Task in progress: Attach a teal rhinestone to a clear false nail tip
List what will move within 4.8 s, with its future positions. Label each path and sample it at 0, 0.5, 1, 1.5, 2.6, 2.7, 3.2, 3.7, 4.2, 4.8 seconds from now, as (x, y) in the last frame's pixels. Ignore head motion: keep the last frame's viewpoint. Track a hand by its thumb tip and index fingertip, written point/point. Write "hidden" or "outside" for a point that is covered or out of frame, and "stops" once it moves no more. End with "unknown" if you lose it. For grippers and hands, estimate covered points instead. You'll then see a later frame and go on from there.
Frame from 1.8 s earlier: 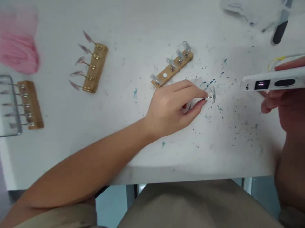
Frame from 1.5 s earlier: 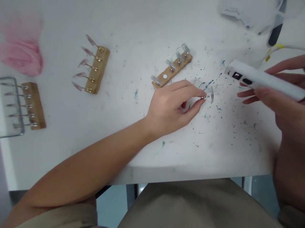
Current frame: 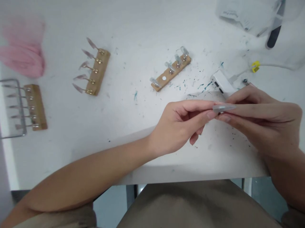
clear nail tip on metal peg: (223, 109) (233, 116) (238, 114) (235, 112) (223, 123) (222, 122) (220, 115) (212, 107) (220, 115) (222, 117)
clear nail tip on metal peg: (155, 82) (155, 82) (155, 82) (155, 82) (204, 128) (205, 130) (204, 128) (198, 119) (204, 126) (209, 131)
wooden holder with clear nail tips: (172, 72) (172, 72) (172, 72) (173, 72) (220, 108) (221, 109) (220, 109) (216, 102) (225, 107) (222, 110)
left hand: (226, 112)/(227, 110) (224, 110)/(218, 101) (172, 99)/(134, 44) (159, 96)/(140, 67) (212, 143)/(194, 105) (207, 139)/(195, 106) (204, 137)/(194, 109) (204, 133)/(186, 106) (204, 138)/(190, 110) (211, 146)/(200, 111)
right hand: (219, 116)/(210, 117) (226, 114)/(220, 114) (226, 119)/(227, 110) (223, 117)/(224, 108) (218, 125)/(219, 126) (218, 124)/(220, 126) (213, 121)/(206, 120) (212, 121)/(207, 116) (209, 132)/(198, 131) (208, 130)/(197, 129)

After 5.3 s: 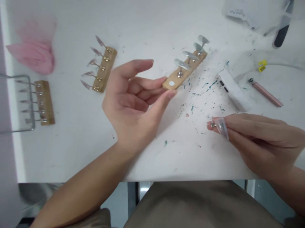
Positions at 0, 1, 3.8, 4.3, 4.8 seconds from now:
clear nail tip on metal peg: (182, 67) (173, 75) stops
clear nail tip on metal peg: (221, 127) (219, 121) (195, 110) (193, 107) (196, 110)
wooden holder with clear nail tips: (185, 70) (178, 72) stops
rose-gold wand with teal gem end: (266, 93) (266, 93) (257, 97) (214, 113) (210, 116)
left hand: (184, 98)/(150, 67) (200, 121)/(206, 109) (216, 117)/(200, 115) (216, 122)/(200, 111) (217, 125)/(203, 114)
right hand: (215, 126)/(210, 127) (216, 125)/(210, 117) (243, 105)/(237, 99) (214, 126)/(204, 109) (212, 125)/(202, 112)

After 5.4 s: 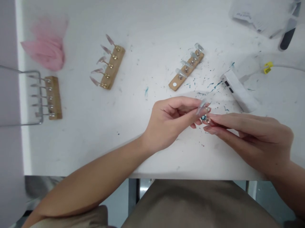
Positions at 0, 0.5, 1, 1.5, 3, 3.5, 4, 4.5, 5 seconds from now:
rose-gold wand with teal gem end: (208, 122) (210, 118) (216, 111) (208, 120) (207, 120) (215, 113) (216, 111) (208, 119) (215, 112)
left hand: (225, 116)/(209, 111) (226, 116)/(209, 111) (224, 121)/(207, 111) (224, 115)/(208, 112) (221, 114)/(206, 111) (220, 120)/(206, 111) stops
right hand: (209, 128)/(199, 122) (210, 126)/(200, 117) (216, 123)/(207, 110) (209, 126)/(200, 120) (209, 125)/(202, 120) (213, 121)/(208, 110) (212, 120)/(209, 110) (208, 126)/(202, 118) (213, 123)/(209, 112)

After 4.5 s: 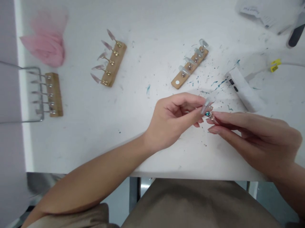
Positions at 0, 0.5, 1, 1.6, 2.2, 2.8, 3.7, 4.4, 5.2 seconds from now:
rose-gold wand with teal gem end: (213, 118) (220, 111) (215, 118) (222, 113) (228, 111) (226, 109) (218, 115) (223, 111) (221, 113)
left hand: (226, 117)/(210, 109) (227, 119)/(210, 110) (227, 117)/(209, 111) (223, 115)/(214, 105) (226, 121)/(206, 109) (231, 119)/(214, 110) (231, 122)/(219, 111) (229, 121)/(217, 111) (229, 124)/(219, 111)
right hand: (212, 125)/(206, 117) (217, 122)/(213, 111) (213, 126)/(207, 116) (221, 126)/(217, 111) (223, 122)/(221, 109) (222, 121)/(220, 109) (218, 125)/(213, 113) (219, 121)/(217, 110) (220, 124)/(215, 114)

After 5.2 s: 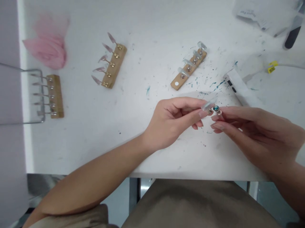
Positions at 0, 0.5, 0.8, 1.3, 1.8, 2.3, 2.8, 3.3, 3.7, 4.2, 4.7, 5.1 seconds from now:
rose-gold wand with teal gem end: (220, 114) (218, 115) (222, 112) (223, 110) (217, 115) (219, 113) (224, 109) (219, 114) (216, 115) (224, 109) (221, 113) (216, 116)
left hand: (226, 125)/(217, 111) (227, 117)/(215, 112) (228, 117)/(214, 112) (226, 120)/(214, 110) (229, 116)/(216, 110) (228, 119)/(214, 112) (227, 118)/(214, 111) (227, 121)/(214, 111) (224, 116)/(212, 111) (226, 118)/(213, 111) stops
right hand: (219, 125)/(214, 115) (216, 125)/(212, 113) (219, 122)/(216, 110) (219, 121)/(218, 112) (217, 125)/(213, 115) (217, 124)/(215, 113) (219, 119)/(218, 109) (216, 126)/(214, 114) (212, 126)/(210, 116) (218, 120)/(217, 108) (217, 124)/(215, 114) (214, 127)/(211, 115)

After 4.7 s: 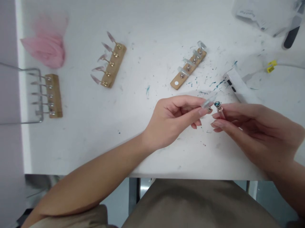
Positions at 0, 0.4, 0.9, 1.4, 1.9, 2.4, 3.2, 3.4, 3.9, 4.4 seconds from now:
rose-gold wand with teal gem end: (221, 112) (215, 116) (221, 110) (220, 113) (220, 111) (244, 105) (241, 108) (228, 108) (220, 113) (221, 114)
left hand: (229, 119)/(214, 112) (227, 119)/(213, 110) (227, 116)/(213, 110) (226, 121)/(212, 111) (228, 117)/(212, 112) (223, 116)/(206, 111) (226, 120)/(205, 116) (226, 125)/(206, 112) (221, 122)/(210, 110) (221, 117)/(211, 108)
right hand: (216, 124)/(215, 113) (213, 127)/(210, 115) (218, 121)/(216, 110) (216, 123)/(214, 113) (216, 123)/(214, 111) (228, 111)/(234, 95) (226, 114)/(232, 101) (223, 120)/(221, 107) (220, 124)/(212, 114) (220, 124)/(213, 114)

